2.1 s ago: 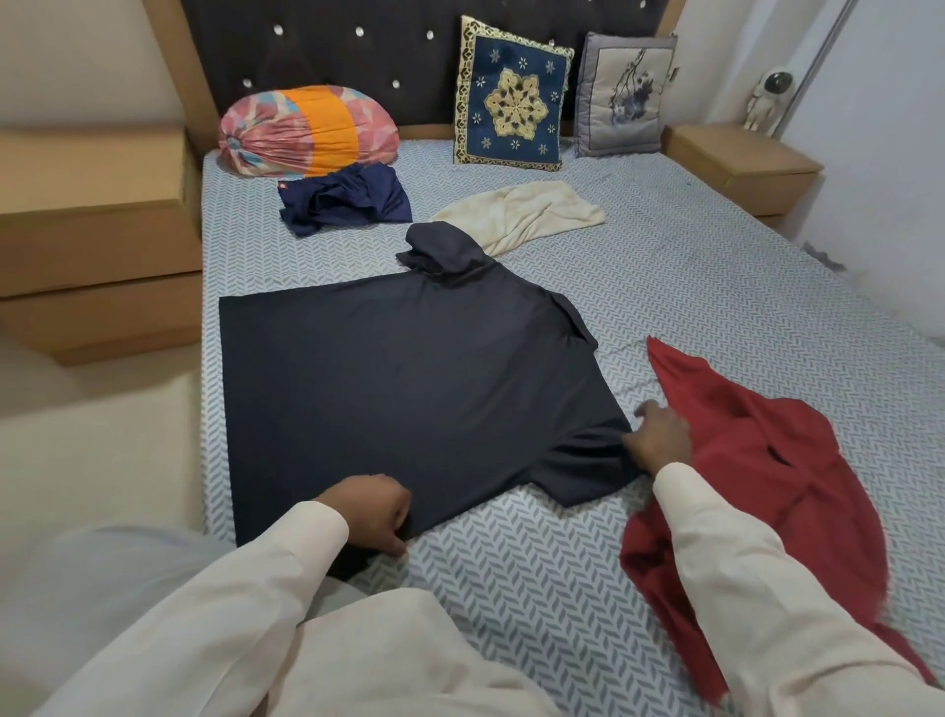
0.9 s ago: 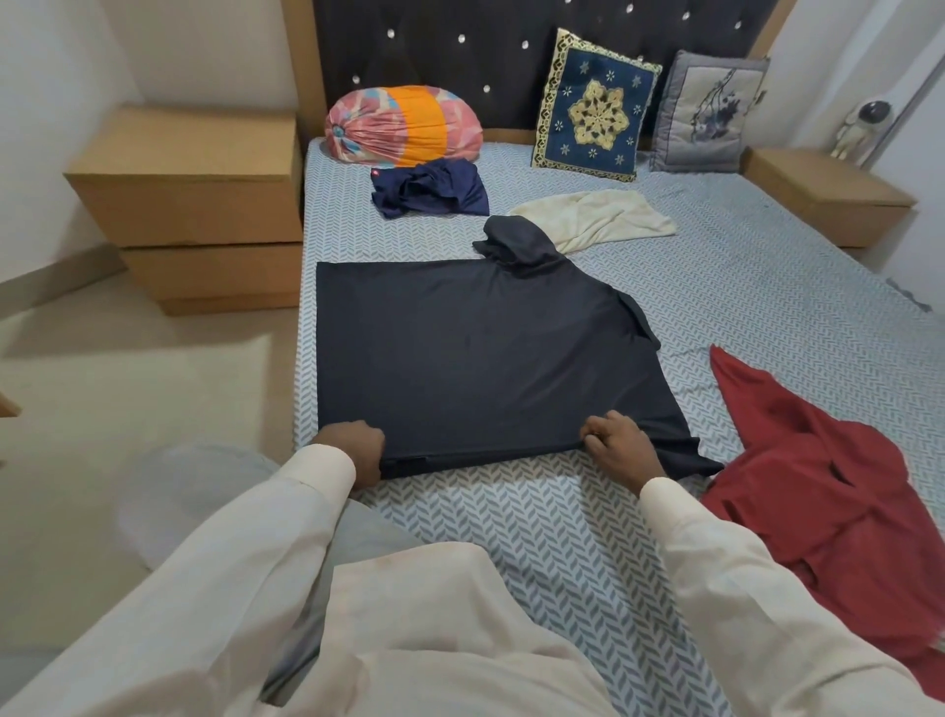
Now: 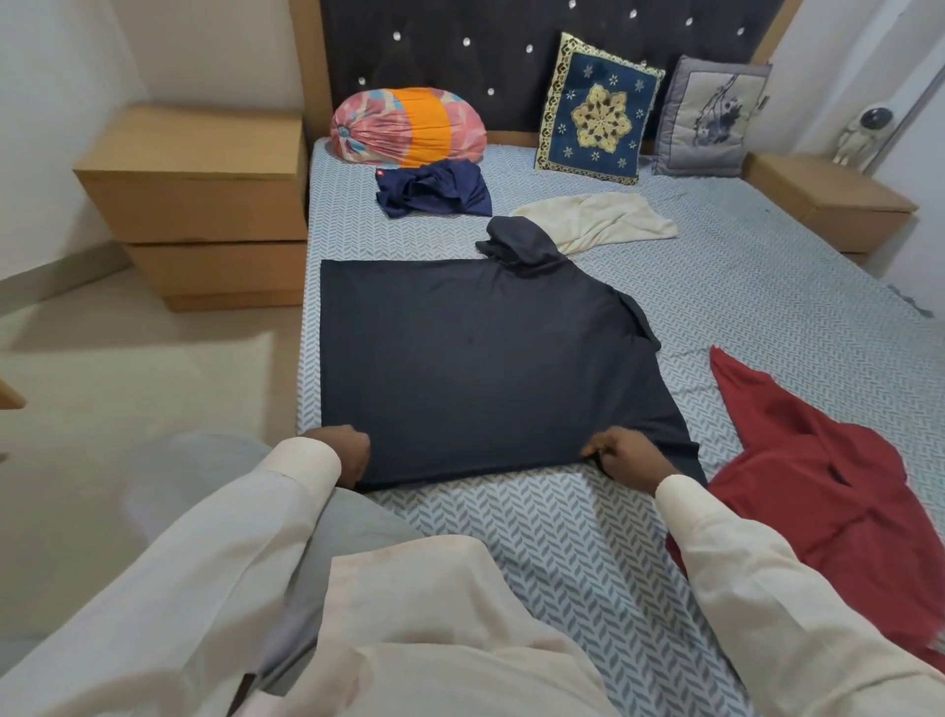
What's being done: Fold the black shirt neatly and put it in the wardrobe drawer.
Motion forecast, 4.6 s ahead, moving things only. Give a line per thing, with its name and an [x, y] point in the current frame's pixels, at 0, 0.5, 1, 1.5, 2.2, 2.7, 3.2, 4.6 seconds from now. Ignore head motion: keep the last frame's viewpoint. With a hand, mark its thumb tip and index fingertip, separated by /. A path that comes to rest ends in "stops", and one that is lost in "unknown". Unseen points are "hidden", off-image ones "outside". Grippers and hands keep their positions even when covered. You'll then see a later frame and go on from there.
black polo shirt: [490, 370] [490, 341] [485, 322] [483, 320] [477, 316] [471, 322] [473, 319] [465, 329]
left hand: [346, 474]/[350, 470] [335, 420]/[333, 416] [332, 362]/[329, 358] [328, 352]/[319, 347] [497, 391]/[499, 349] [499, 391]/[498, 343] [503, 388]/[484, 336] [499, 387]/[474, 331]
right hand: [609, 458]/[585, 458] [586, 378]/[572, 378] [544, 330]/[533, 333] [531, 323]/[528, 322] [581, 352]/[583, 355] [638, 334]/[643, 337] [635, 341]/[645, 334] [553, 282]/[559, 294]

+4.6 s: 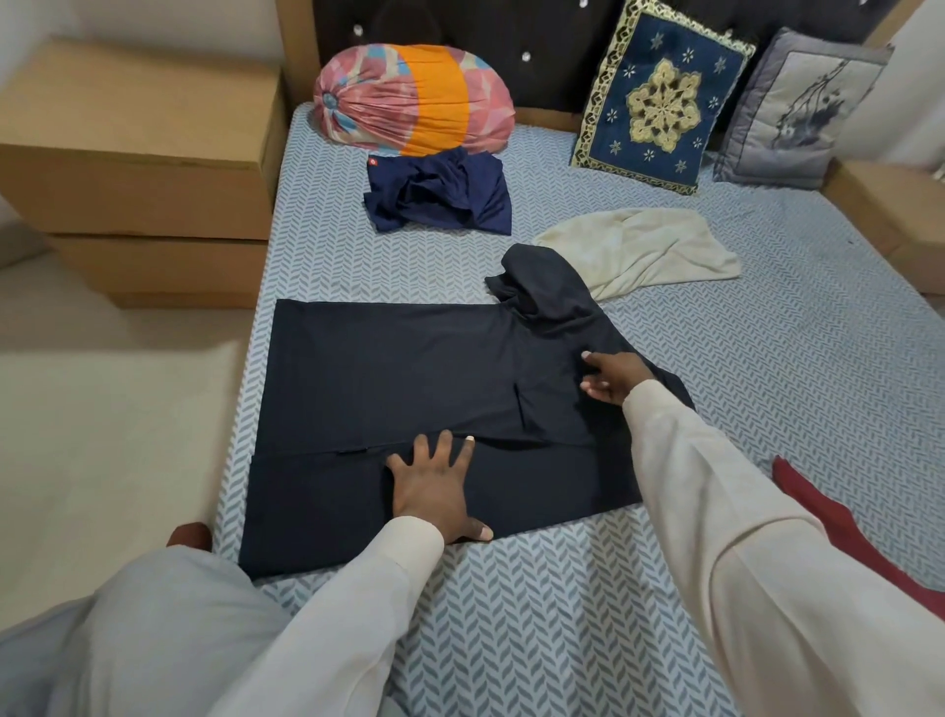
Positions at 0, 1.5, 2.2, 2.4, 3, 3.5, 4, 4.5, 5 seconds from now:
black polo shirt: [458, 417] [444, 424] [446, 426] [477, 436] [487, 451] [477, 443] [468, 451] [464, 449] [473, 445]
left hand: [494, 528]/[469, 432] [349, 346]/[354, 322] [270, 330]/[284, 326] [257, 403]/[276, 397] [260, 466]/[271, 459] [456, 457]/[446, 405] [457, 426]/[444, 390] [425, 438]/[412, 396] [403, 423]/[394, 386]
right hand: [581, 356]/[586, 367] [503, 331]/[490, 304] [529, 326]/[528, 321] [544, 385]/[542, 377] [549, 430]/[543, 424] [519, 406]/[515, 369] [633, 431]/[657, 425] [622, 380]/[647, 371] [630, 369]/[649, 368]

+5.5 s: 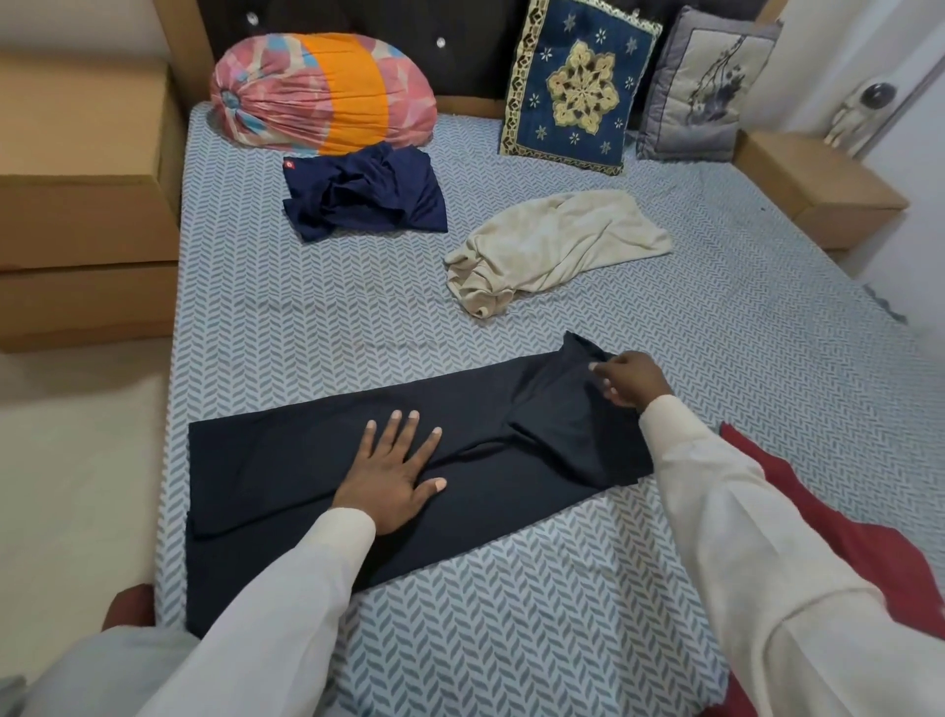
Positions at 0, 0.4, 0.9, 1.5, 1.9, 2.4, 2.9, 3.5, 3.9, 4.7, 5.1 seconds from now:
black polo shirt: [436, 466] [430, 462] [425, 468] [419, 470] [428, 467] [438, 473] [452, 469] [444, 478] [443, 474] [468, 462] [480, 455]
left hand: [444, 477]/[437, 424] [444, 474]/[437, 421] [444, 475]/[436, 422] [446, 476]/[437, 423] [397, 456]/[378, 413] [267, 443]/[230, 418] [216, 528]/[179, 513] [192, 551]/[176, 556] [234, 593]/[196, 592] [296, 589]/[284, 520] [333, 584]/[312, 525]
right hand: [592, 368]/[605, 380] [572, 341]/[575, 347] [619, 376]/[625, 357] [596, 366]/[597, 354] [560, 442]/[560, 417] [555, 435]/[576, 408] [305, 468]/[302, 444] [247, 519]/[242, 510] [171, 517]/[218, 478] [275, 468]/[272, 464] [287, 464]/[294, 447]

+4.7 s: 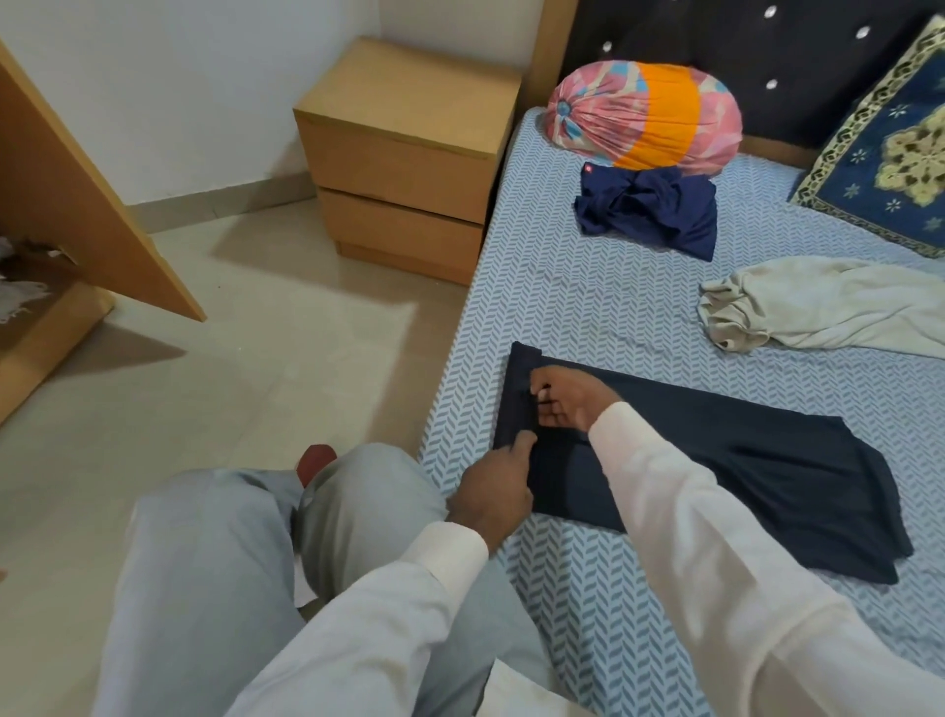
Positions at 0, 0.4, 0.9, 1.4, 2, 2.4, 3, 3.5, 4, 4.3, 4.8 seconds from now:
black polo shirt: [701, 458] [708, 460] [707, 455] [703, 454] [704, 460] [650, 443] [622, 433] [651, 453] [673, 457] [671, 460] [667, 462]
left hand: [522, 485]/[531, 431] [547, 497]/[540, 447] [531, 479]/[527, 422] [532, 471]/[527, 421] [530, 479]/[514, 469] [452, 419]/[451, 417] [486, 450]/[509, 419] [556, 487]/[576, 440] [561, 490]/[568, 457] [559, 491]/[562, 483] [582, 475]/[558, 458]
right hand: [530, 393]/[528, 389] [531, 395]/[539, 386] [517, 365]/[537, 335] [528, 359]/[517, 335] [501, 390]/[531, 367] [473, 339]/[476, 304] [520, 389]/[542, 336] [700, 450]/[709, 404] [733, 465]/[748, 424] [737, 526]/[766, 486] [736, 537]/[772, 524]

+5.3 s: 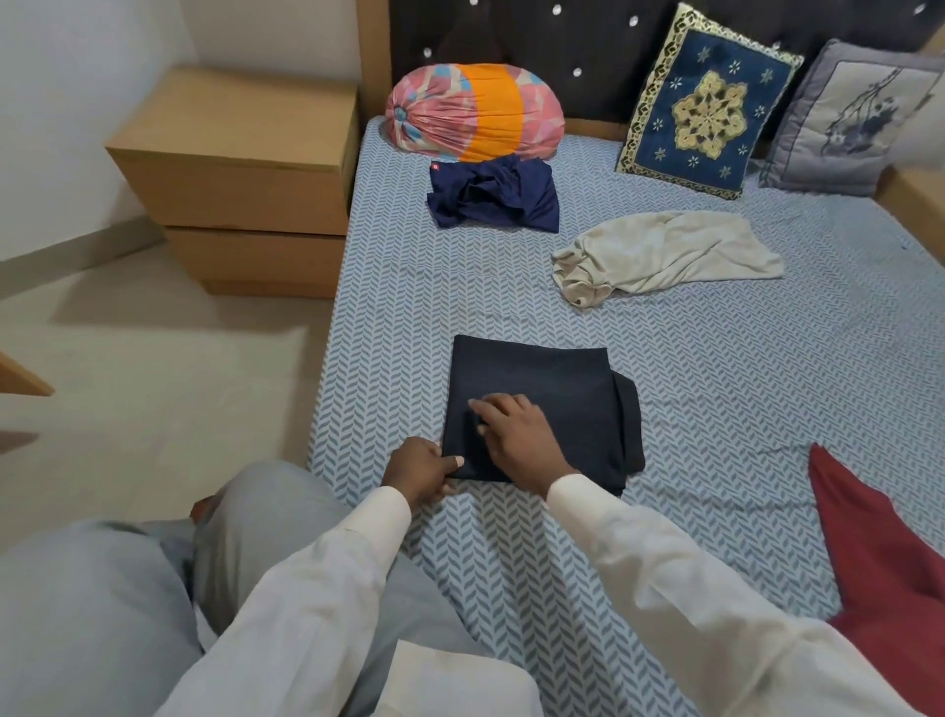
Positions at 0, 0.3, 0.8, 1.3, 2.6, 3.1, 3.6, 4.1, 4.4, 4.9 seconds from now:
black polo shirt: [542, 414] [540, 405] [483, 423] [438, 429] [438, 422] [446, 411] [514, 440] [484, 437] stops
left hand: [458, 460]/[441, 469] [456, 450]/[444, 462] [388, 429]/[383, 434] [393, 436]/[377, 396] [463, 514]/[456, 482] [441, 492]/[430, 471] [393, 396]/[408, 369] [422, 359]/[406, 358] [424, 451]/[392, 456] [420, 512]/[391, 489]
right hand: [487, 429]/[475, 406] [451, 384]/[451, 365] [455, 363]/[444, 341] [451, 365]/[438, 343] [547, 420]/[525, 412] [548, 392]/[537, 381] [621, 397]/[620, 382] [554, 365]/[560, 356] [537, 464]/[558, 447] [558, 509]/[580, 512]

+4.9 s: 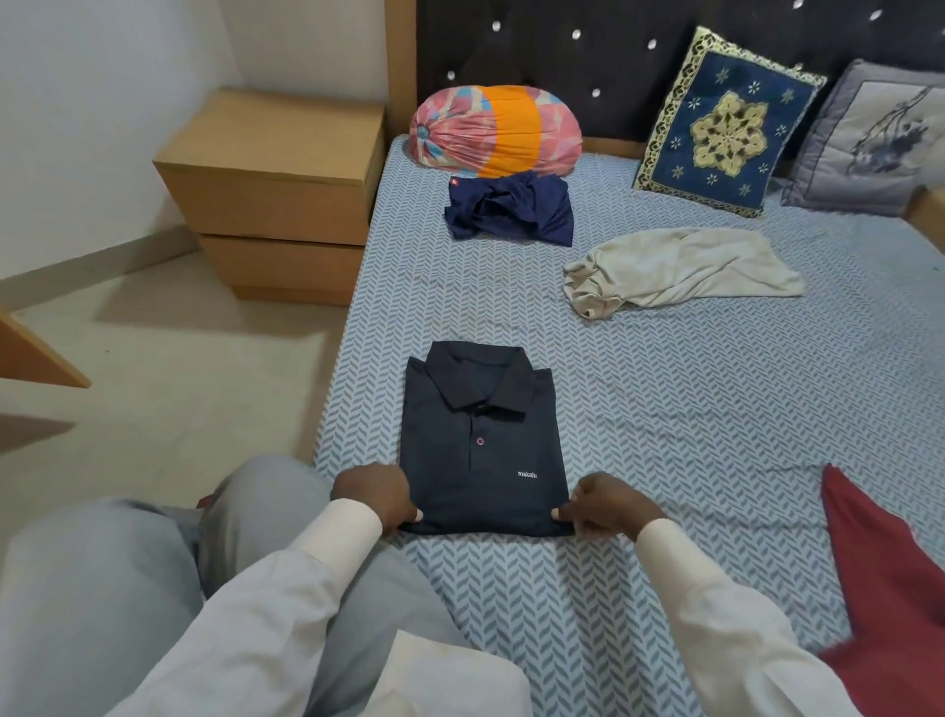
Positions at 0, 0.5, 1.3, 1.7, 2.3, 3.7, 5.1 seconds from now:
black polo shirt: [483, 444] [481, 439] [482, 441] [481, 440] [480, 438] [383, 403] [461, 457]
left hand: [418, 509]/[392, 486] [464, 473]/[441, 403] [442, 440]/[416, 435] [427, 479]/[410, 465] [441, 437]/[441, 375] [325, 398]/[331, 341] [435, 439]/[448, 399]
right hand: [556, 515]/[577, 518] [500, 473]/[509, 431] [518, 455]/[559, 429] [524, 473]/[547, 474] [522, 427]/[518, 376] [436, 409]/[439, 359] [489, 475]/[501, 424]

